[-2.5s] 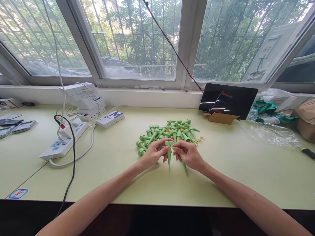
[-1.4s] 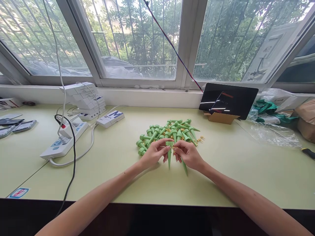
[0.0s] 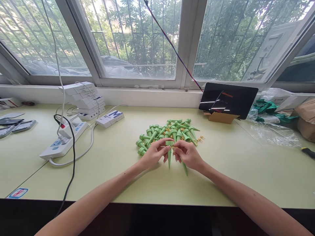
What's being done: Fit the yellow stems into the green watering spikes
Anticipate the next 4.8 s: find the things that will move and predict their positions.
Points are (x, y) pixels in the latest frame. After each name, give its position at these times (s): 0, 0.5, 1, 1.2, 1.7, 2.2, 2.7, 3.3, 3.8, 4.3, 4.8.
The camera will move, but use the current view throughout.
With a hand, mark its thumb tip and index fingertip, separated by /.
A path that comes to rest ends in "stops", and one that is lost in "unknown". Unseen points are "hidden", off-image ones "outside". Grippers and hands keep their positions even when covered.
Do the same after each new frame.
green watering spike: (169, 155) (168, 153) (168, 152) (167, 152) (168, 156) (168, 157) (170, 157) (170, 161) stops
yellow valve stem: (173, 147) (172, 147) (172, 147) (172, 148) (173, 148) (173, 149) (174, 150) (174, 156) stops
left hand: (171, 147)/(175, 140) (171, 143)/(174, 147) (170, 142)/(173, 143) (170, 142)/(173, 142) (174, 148)/(179, 149) (174, 148)/(176, 145) (173, 149)/(170, 146) (171, 151)/(171, 151) (161, 137)/(161, 139) (162, 140)/(163, 142) (162, 141)/(163, 143)
right hand: (174, 147)/(174, 151) (174, 146)/(174, 149) (174, 146)/(173, 149) (174, 147)/(174, 150) (173, 148)/(175, 154) (173, 150)/(174, 154) (173, 148)/(175, 153) (177, 144)/(179, 149) (177, 143)/(180, 149) (177, 143)/(180, 150) (180, 140)/(182, 145)

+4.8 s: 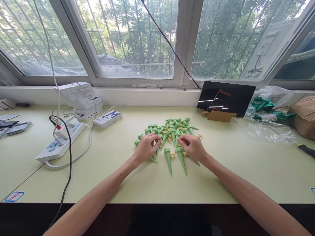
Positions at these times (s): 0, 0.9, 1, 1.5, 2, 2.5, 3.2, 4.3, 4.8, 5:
green watering spike: (169, 160) (169, 160) (169, 160) (169, 160) (169, 160) (169, 160) (169, 160) (167, 160) (166, 155) (166, 153)
yellow valve stem: (173, 155) (173, 155) (173, 155) (173, 155) (173, 155) (173, 155) (173, 155) (172, 154) (171, 150) (170, 148)
left hand: (161, 141)/(161, 143) (161, 142)/(163, 144) (161, 142)/(162, 144) (161, 142)/(163, 144) (162, 142)/(163, 144) (162, 142)/(163, 145) (163, 143)/(164, 146) (168, 151)/(172, 149) (166, 147)/(171, 145) (166, 145)/(170, 144)
right hand: (179, 139)/(180, 144) (202, 137)/(198, 137) (202, 138)/(198, 137) (204, 137)/(200, 134) (202, 137)/(200, 136) (203, 137)/(201, 137) (180, 140)/(175, 141) (180, 140)/(175, 140) (177, 144)/(176, 146) (178, 143)/(177, 143)

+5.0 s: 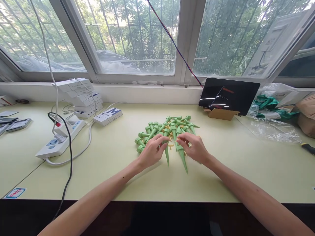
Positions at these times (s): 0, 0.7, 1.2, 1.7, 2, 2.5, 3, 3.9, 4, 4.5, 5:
right hand: (179, 141)/(178, 141) (177, 144)/(178, 145) (177, 146)/(179, 148) (175, 148)/(175, 147) (174, 148)/(175, 148) (174, 149)/(174, 148) (175, 147)/(173, 146) stops

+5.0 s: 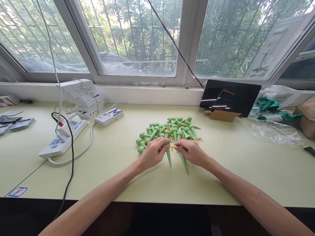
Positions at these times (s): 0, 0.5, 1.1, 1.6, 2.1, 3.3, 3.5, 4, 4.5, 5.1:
left hand: (168, 145)/(171, 144) (168, 145)/(172, 144) (168, 145)/(172, 144) (168, 146)/(172, 145) (168, 146)/(172, 145) (169, 147)/(172, 145) (171, 150)/(173, 145) stops
right hand: (176, 147)/(174, 149) (176, 147)/(174, 148) (176, 147)/(175, 150) (176, 147)/(177, 152) (176, 149)/(177, 151) (176, 149)/(178, 152) (176, 149)/(179, 154) (176, 149)/(176, 151) (176, 149)/(177, 154) (176, 149)/(178, 154)

